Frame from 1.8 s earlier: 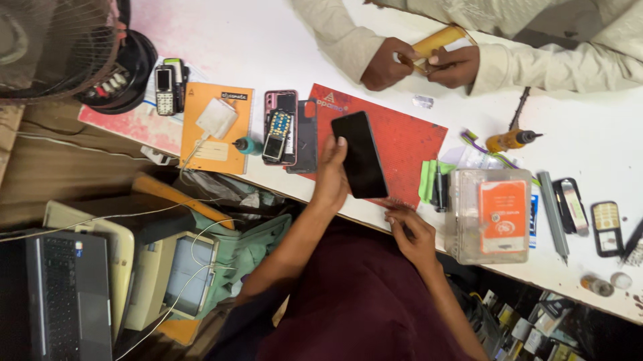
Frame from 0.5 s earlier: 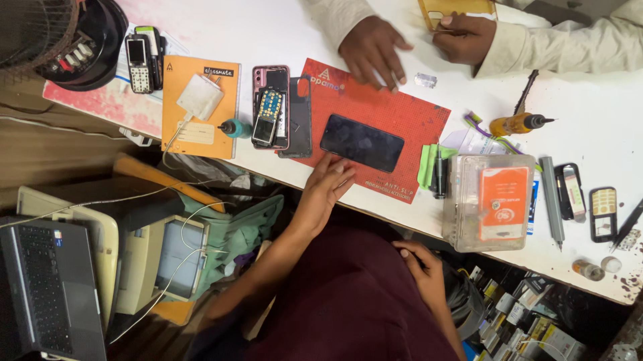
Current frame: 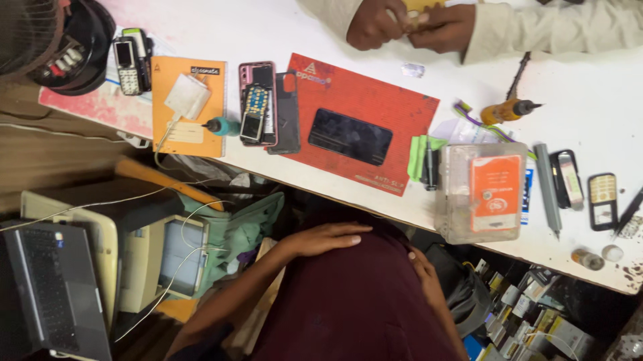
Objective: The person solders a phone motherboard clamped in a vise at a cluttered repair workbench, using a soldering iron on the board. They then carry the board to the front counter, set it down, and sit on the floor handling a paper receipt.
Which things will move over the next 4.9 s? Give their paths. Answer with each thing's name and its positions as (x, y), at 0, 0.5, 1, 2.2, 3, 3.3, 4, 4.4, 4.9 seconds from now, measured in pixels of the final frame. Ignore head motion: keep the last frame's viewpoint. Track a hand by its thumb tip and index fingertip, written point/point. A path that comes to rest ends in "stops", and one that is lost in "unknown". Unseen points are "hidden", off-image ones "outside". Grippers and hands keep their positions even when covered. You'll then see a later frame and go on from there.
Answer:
left hand: (358, 240)/(369, 228) (369, 283)/(386, 254) (385, 253)/(397, 245) (350, 224)/(363, 221) (302, 275)/(310, 281) (336, 304)/(336, 300) (348, 292)/(321, 271) (331, 271)/(306, 260) (359, 265)/(349, 253)
right hand: (411, 254)/(403, 242) (420, 288)/(407, 258) (427, 269)/(412, 246) (387, 271)/(398, 233) (332, 276)/(338, 256) (364, 285)/(354, 279) (364, 271)/(349, 268) (341, 250)/(327, 248) (342, 242)/(331, 241)

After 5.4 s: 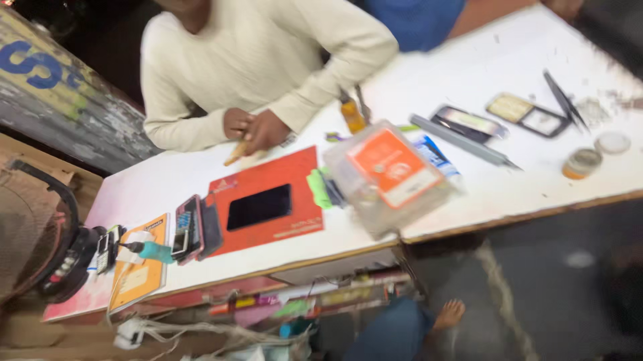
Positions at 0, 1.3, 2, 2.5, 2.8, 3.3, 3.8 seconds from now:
left hand: (482, 305)/(482, 292) outside outside outside outside outside outside
right hand: (427, 307)/(427, 317) (457, 358)/outside outside outside outside outside outside

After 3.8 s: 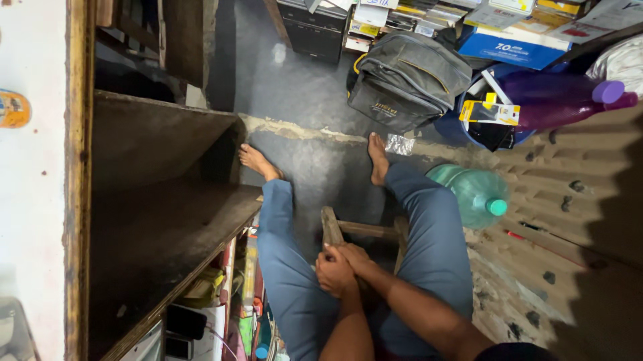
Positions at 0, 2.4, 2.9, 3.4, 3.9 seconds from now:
left hand: (325, 238)/(326, 251) (334, 247)/(337, 258) (335, 248)/(337, 257) (334, 249)/(335, 256) (332, 227)/(328, 240)
right hand: (325, 247)/(322, 250) outside unknown

